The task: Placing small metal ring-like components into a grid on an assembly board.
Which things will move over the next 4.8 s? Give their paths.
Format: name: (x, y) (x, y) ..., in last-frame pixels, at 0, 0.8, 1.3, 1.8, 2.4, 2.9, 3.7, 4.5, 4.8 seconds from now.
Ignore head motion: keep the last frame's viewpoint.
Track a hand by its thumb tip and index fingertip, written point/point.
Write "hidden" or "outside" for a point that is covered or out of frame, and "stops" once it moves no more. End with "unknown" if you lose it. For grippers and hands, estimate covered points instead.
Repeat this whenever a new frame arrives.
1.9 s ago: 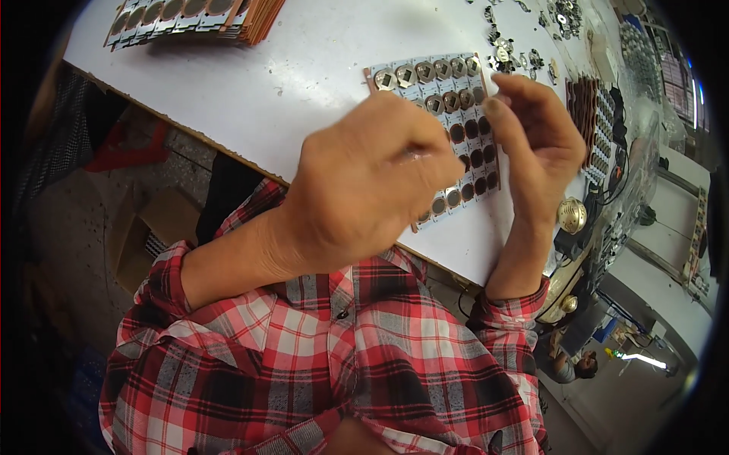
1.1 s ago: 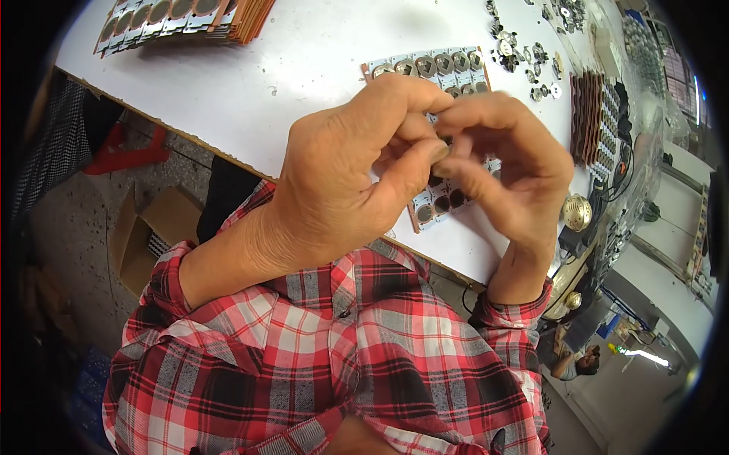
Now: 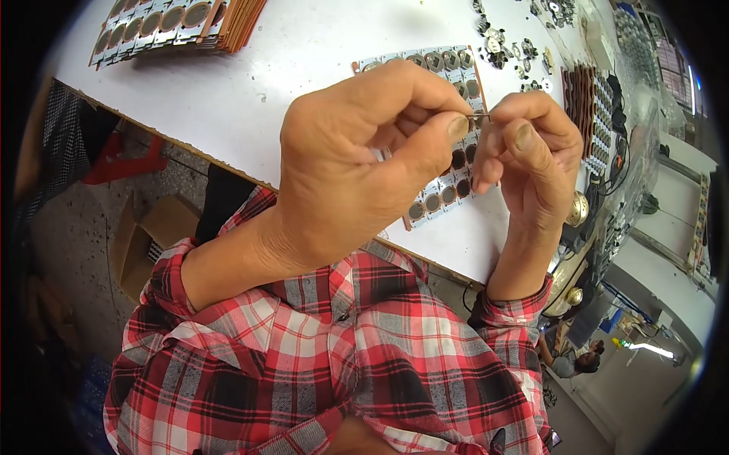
round metal clip: (478, 116) (477, 88) (474, 87) (465, 78) stops
round metal clip: hidden hidden hidden (543, 136) (523, 133) (488, 123) (457, 133) (400, 143) (398, 142)
left hand: (447, 130)/(459, 116) (401, 214)/(431, 141) (399, 224)/(439, 137) (399, 216)/(428, 122) (385, 159)/(408, 96) (468, 134)/(482, 114) (464, 121)/(474, 90) (381, 108)/(404, 68) (389, 108)/(415, 72)
right hand: (511, 135)/(498, 99) (487, 90)/(484, 72) (479, 91)/(477, 76) (562, 104)/(563, 87) (529, 129)/(527, 127) (502, 116)/(506, 103) (452, 154)/(465, 110) (408, 139)/(413, 123) (412, 143)/(411, 133)

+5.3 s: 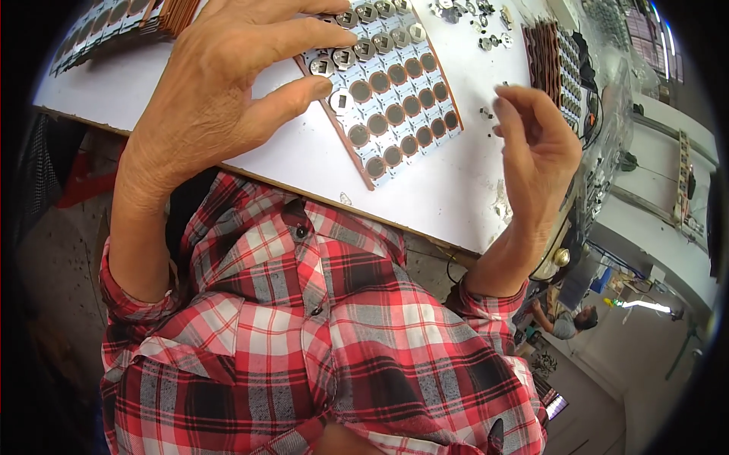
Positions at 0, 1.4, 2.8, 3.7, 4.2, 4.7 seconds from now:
pale blue circuit board panel: (379, 84) (379, 84) (379, 84) (379, 84) (379, 84) (363, 84)
round metal clip: hidden (376, 84) (343, 94) stops
round metal clip: hidden hidden (478, 94) (380, 84) (381, 85) (357, 83)
left hand: (323, 102)/(342, 57) (340, 78)/(359, 27) (328, 97)/(345, 46) (350, 78)/(358, 29) (361, 72)/(368, 31) (303, 64)/(326, 36)
right hand: (501, 102)/(500, 92) (392, 84)/(395, 63) (488, 96)/(486, 90) (401, 86)/(394, 74) (402, 88)/(393, 69) (477, 23)/(477, 13)

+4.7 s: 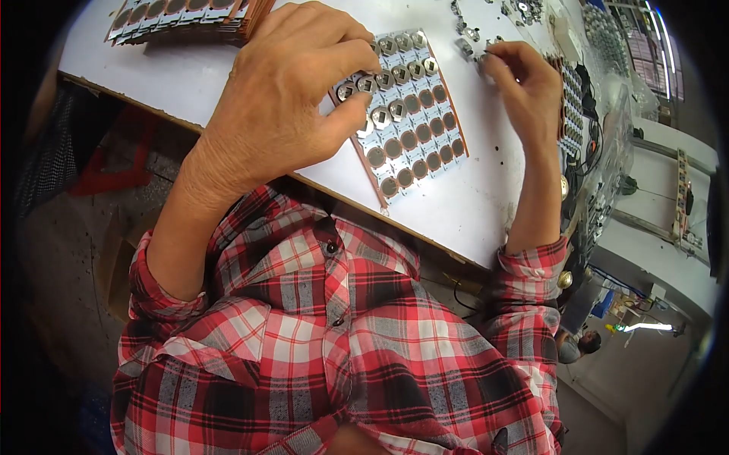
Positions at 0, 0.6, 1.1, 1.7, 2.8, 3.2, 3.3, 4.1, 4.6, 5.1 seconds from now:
round metal clip: hidden hidden (490, 82) (475, 99) (417, 108) (415, 102) (413, 102) (405, 101) stops
round metal clip: hidden hidden hidden hidden hidden hidden hidden (462, 87) (460, 93) (429, 110)
left hand: (348, 87)/(371, 64) (335, 86)/(357, 63) (331, 92)/(355, 62) (364, 102)/(400, 68) (372, 119)/(390, 74) (371, 123)/(391, 75) (370, 122)/(390, 74) (363, 128)/(383, 76) (370, 131)/(397, 80) (375, 160)/(403, 104)
right hand: (490, 58)/(491, 48) (502, 91)/(499, 84) (491, 92)/(491, 79) (491, 90)/(473, 74) (426, 102)/(422, 91) (421, 103)/(423, 92) (421, 103)/(421, 94) (489, 88)/(485, 78) (465, 92)/(458, 85) (437, 107)/(434, 99)

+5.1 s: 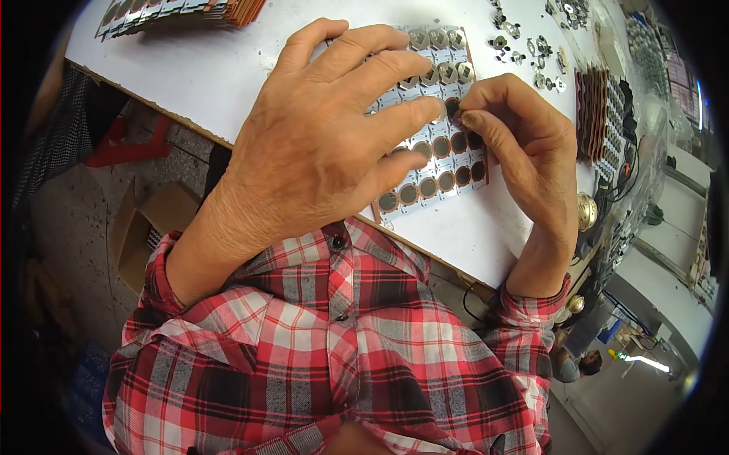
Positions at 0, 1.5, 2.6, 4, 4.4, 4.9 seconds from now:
pale blue circuit board panel: (419, 116) (419, 116) (419, 116) (417, 94) (415, 88) (415, 88)
round metal clip: (459, 116) (449, 73) stops
round metal clip: hidden (505, 96) (473, 108) (463, 63) stops
round metal clip: (524, 135) (524, 135) (524, 135) (524, 135) (499, 150) (469, 135)
left hand: (393, 167)/(430, 108) (389, 182)/(424, 102) (387, 161)/(419, 82) (384, 142)/(422, 62) (390, 146)/(427, 78) (413, 146)/(429, 113)
right hand: (469, 113)/(466, 103) (515, 97)/(505, 86) (486, 105)/(483, 88) (510, 98)/(507, 77) (501, 151)/(509, 143) (469, 140)/(483, 87)

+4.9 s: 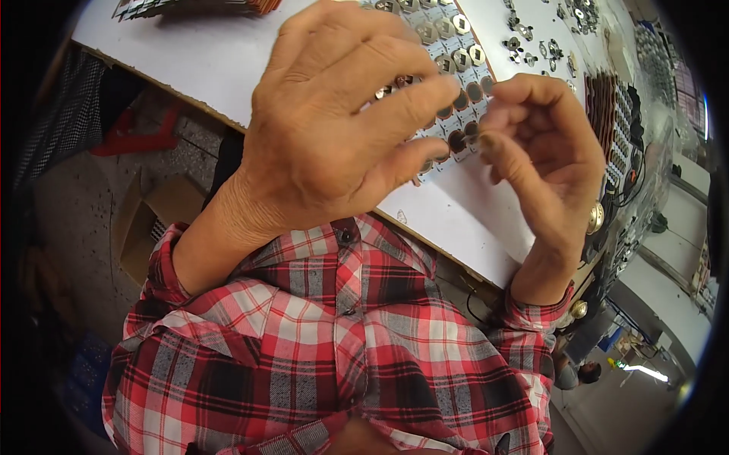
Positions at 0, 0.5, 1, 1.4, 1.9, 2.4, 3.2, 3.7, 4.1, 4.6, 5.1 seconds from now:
round metal clip: (483, 132) (445, 120) (418, 135) (415, 129) (410, 140) (420, 135) (416, 140) (417, 141) (412, 133) stops
round metal clip: hidden hidden hidden hidden hidden hidden hidden hidden (516, 55) (522, 65) (442, 119)
left hand: (427, 141)/(444, 108) (417, 135)/(441, 108) (393, 86)/(411, 30) (396, 75)/(412, 28) (372, 105)/(416, 52) (398, 72)/(410, 28) (400, 73)/(416, 32) (396, 110)/(400, 45) (381, 103)/(392, 44) (399, 88)/(422, 22) (390, 103)/(389, 40)
right hand: (482, 137)/(497, 86) (472, 121)/(469, 96) (431, 129)/(426, 111) (431, 128)/(426, 116) (420, 145)/(416, 133) (432, 142)/(431, 122) (427, 142)/(430, 139) (424, 157)/(426, 137) (527, 58)/(525, 40) (538, 82)/(531, 67) (452, 131)/(444, 119)

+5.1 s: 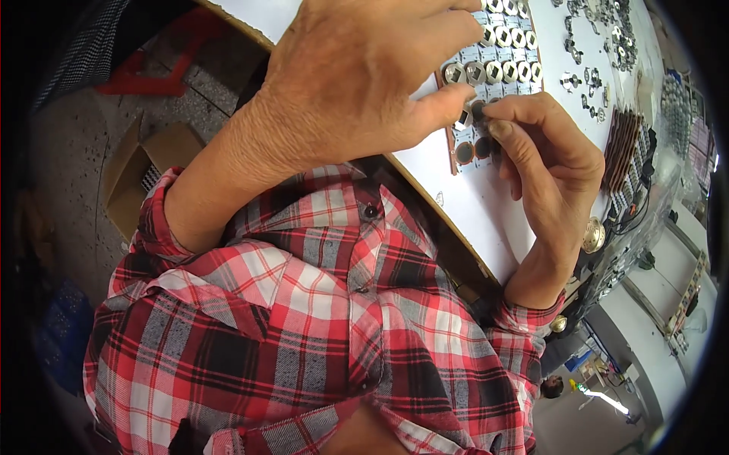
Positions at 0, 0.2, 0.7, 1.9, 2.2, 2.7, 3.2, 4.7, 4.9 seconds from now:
round metal clip: (491, 113) (481, 121) (479, 113) (473, 117) stops
round metal clip: hidden hidden hidden (563, 81) (578, 95) (501, 121) (494, 116) stops
round metal clip: hidden hidden hidden hidden (549, 109) hidden hidden (560, 103) (575, 99)
left hand: (453, 84)/(470, 25) (453, 86)/(468, 26) (456, 78)/(473, 23) (442, 74)/(461, 25) (441, 73)/(460, 21) (441, 78)/(465, 27) (447, 81)/(472, 30) (445, 79)/(474, 47) (442, 79)/(472, 46)
right hand: (499, 126)/(494, 113) (488, 126)/(487, 110) (488, 118)/(488, 108) (562, 89)/(566, 77) (590, 106)/(573, 95) (507, 126)/(501, 112) (496, 118)/(502, 102) (557, 111)/(560, 98) (583, 107)/(573, 94)

